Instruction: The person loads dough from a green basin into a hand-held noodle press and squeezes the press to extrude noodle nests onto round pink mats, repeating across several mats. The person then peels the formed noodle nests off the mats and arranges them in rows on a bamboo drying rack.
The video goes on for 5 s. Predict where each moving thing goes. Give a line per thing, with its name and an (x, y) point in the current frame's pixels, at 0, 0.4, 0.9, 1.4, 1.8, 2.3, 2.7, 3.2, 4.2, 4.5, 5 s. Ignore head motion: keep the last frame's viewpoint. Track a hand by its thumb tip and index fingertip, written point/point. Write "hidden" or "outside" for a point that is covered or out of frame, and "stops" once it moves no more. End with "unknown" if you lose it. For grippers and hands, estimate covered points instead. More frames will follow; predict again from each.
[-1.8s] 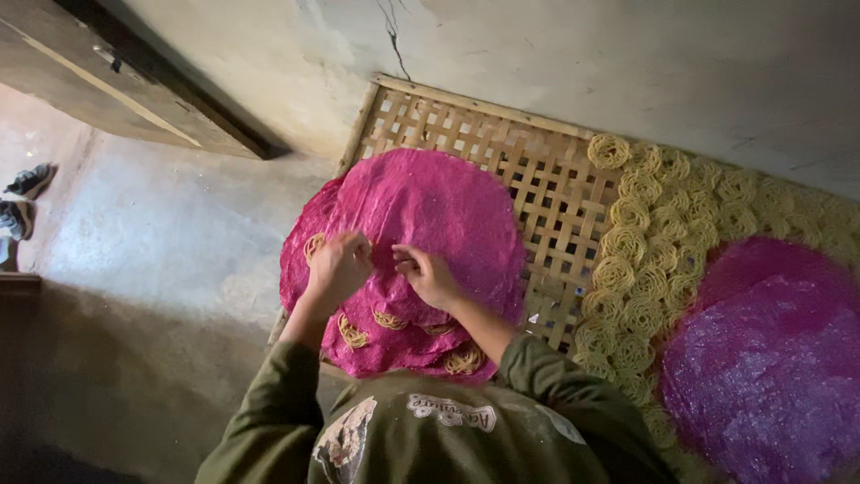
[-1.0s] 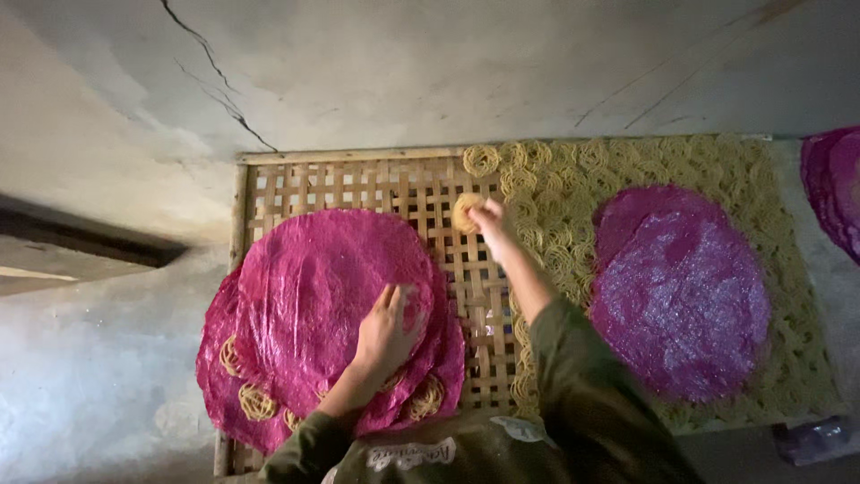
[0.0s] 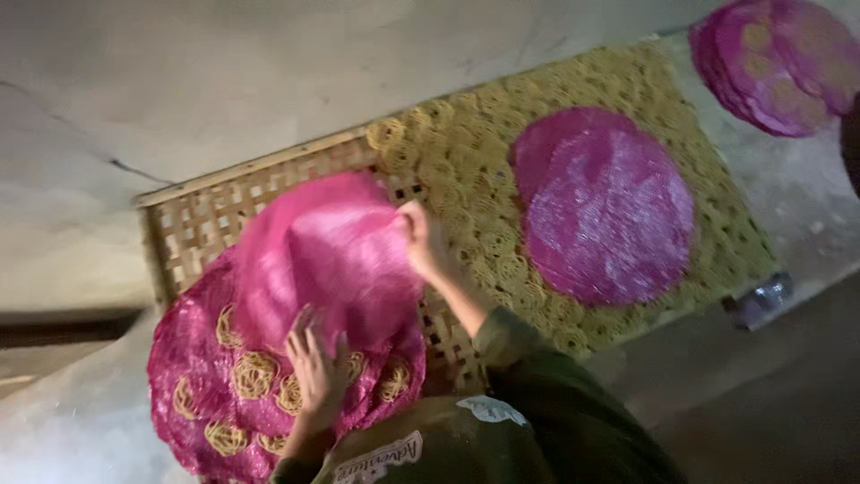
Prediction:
round pink mat: (329, 262) (595, 193) (609, 209) stops
yellow noodle nest: hidden (305, 263) (305, 263) (380, 223) (403, 180) stops
yellow noodle nest: hidden (261, 279) (261, 279) (261, 279) (268, 276) (378, 230) (409, 209) (417, 208) stops
yellow noodle nest: hidden (346, 271) (346, 271) (346, 271) (346, 271) (346, 271) (345, 271) (416, 242) (428, 234) stops
yellow noodle nest: hidden (338, 317) (338, 317) (338, 317) (338, 317) (338, 317) (338, 317) (338, 317) (434, 258) stops
yellow noodle nest: hidden (280, 333) (280, 333) (280, 333) (280, 333) (280, 333) (280, 333) (280, 333) (292, 328) (325, 335) (443, 291)
left hand: (340, 330)/(316, 306) (331, 320)/(297, 304) (302, 255)/(278, 243) (317, 263)/(311, 247) (261, 249)/(243, 263) (351, 250)/(333, 235) (352, 266)/(339, 256) (339, 316)/(325, 281) (295, 329)/(262, 311) (335, 330)/(333, 339) (346, 364)/(328, 343)
right hand: (395, 210)/(399, 210) (697, 216)/(682, 233) (414, 242)/(411, 233) (362, 202)/(366, 192) (396, 168)/(398, 143) (358, 222)/(353, 227) (414, 194)/(404, 168) (413, 234)/(412, 217) (425, 258)/(420, 237) (391, 316)/(386, 307) (443, 291)/(439, 277)

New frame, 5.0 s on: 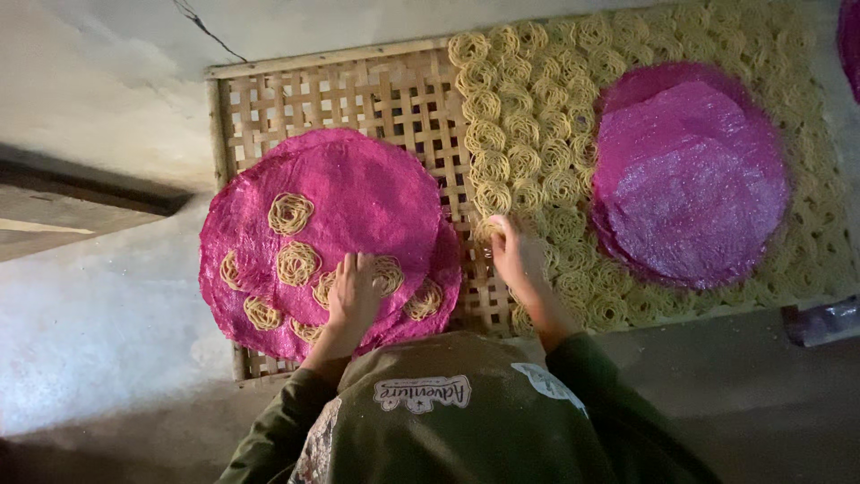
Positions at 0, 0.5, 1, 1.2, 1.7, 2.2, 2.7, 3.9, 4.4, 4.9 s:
round pink mat: (341, 229) (341, 229) (341, 229) (341, 229) (341, 229) (341, 229) (341, 229) (341, 229) (359, 225) (343, 228)
yellow noodle nest: (384, 276) (439, 292) (494, 265) stops
yellow noodle nest: (328, 289) (328, 289) (328, 289) (335, 297) (457, 317) (484, 315) (491, 312) hidden hidden hidden
yellow noodle nest: (298, 262) (298, 262) (298, 262) (298, 262) (298, 262) (298, 266) (414, 327) hidden hidden hidden
yellow noodle nest: (290, 212) (290, 212) (290, 212) (290, 212) (290, 212) (290, 212) (290, 212) (300, 208) (408, 99) (433, 53)
left hand: (380, 278)/(367, 255) (420, 305)/(419, 282) (345, 292)/(334, 262) (333, 290)/(329, 271) (324, 271)/(298, 236) (295, 263)/(290, 247) (382, 355)/(387, 335) (300, 197)/(282, 194) (316, 226)/(296, 212) (282, 257)/(260, 238)
right hand: (491, 229)/(491, 214) (440, 285)/(427, 285) (489, 266)/(501, 243) (427, 299)/(420, 298) (452, 299)/(457, 292) (453, 305)/(463, 290) (417, 319)/(416, 324) (342, 229)/(337, 222) (384, 81)/(384, 81) (427, 29)/(432, 3)

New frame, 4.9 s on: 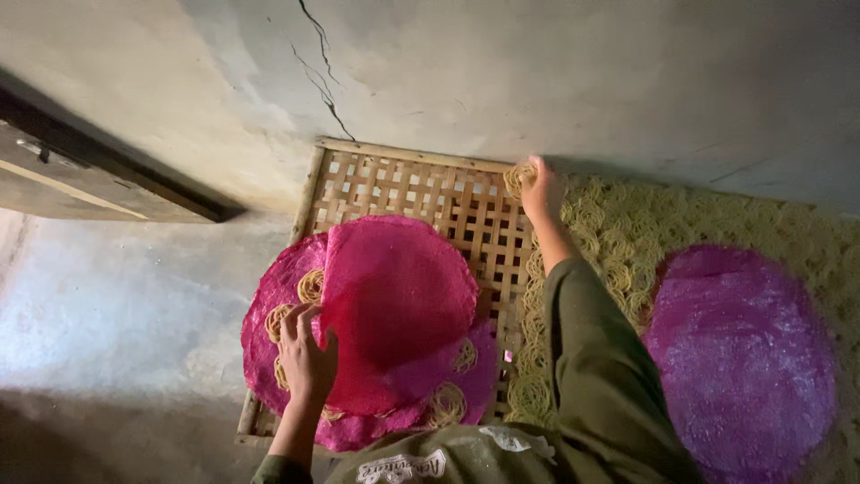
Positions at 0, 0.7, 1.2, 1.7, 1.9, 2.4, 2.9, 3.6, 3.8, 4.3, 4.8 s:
round pink mat: (392, 312) (518, 274) (705, 357) stops
round pink mat: (279, 323) (279, 323) (279, 323) (329, 360) (322, 353) (363, 341) (350, 325) stops
yellow noodle nest: hidden (365, 304) (365, 304) (361, 305) (358, 308) (404, 311) (376, 304) (501, 219) (513, 209) stops
yellow noodle nest: (313, 285) (313, 285) (316, 288) (318, 291) (318, 289) (372, 282) (355, 268) (355, 268) (356, 267) (416, 265) (519, 234)
yellow noodle nest: (279, 323) (279, 323) (279, 323) (287, 328) (287, 326) (330, 310) (304, 283) stops
yellow noodle nest: hidden (347, 343) (347, 343) (341, 343) (340, 345) (380, 341) (347, 328) stops
yellow noodle nest: hidden (403, 343) (403, 343) (404, 343) (399, 354) (437, 359) (400, 358) stops
yellow noodle nest: (284, 371) (284, 371) (284, 371) (292, 374) (285, 376) (322, 357) (288, 330) stops
yellow noodle nest: hidden (334, 398) (334, 398) (334, 398) (332, 400) (359, 390) (319, 371) stops
yellow noodle nest: hidden (383, 391) (383, 391) (383, 392) (380, 398) (405, 399) (359, 391) stops
left hand: (331, 329)/(318, 307) (332, 318)/(317, 296) (348, 277)/(332, 259) (255, 327)/(245, 327) (255, 334)/(249, 328) (257, 309)/(260, 299) (303, 280)/(295, 258) (354, 258)/(346, 249) (353, 260)/(351, 246) (416, 268)/(414, 249) (345, 321)/(331, 289)
right hand: (523, 164)/(535, 146) (602, 289)/(602, 287) (690, 382)/(709, 372) (411, 297)/(421, 290) (422, 296)/(423, 301) (451, 309)/(464, 299) (369, 320)/(371, 301) (491, 203)/(506, 196) (512, 195)/(527, 183) (432, 251)/(415, 264) (518, 229)/(529, 205)

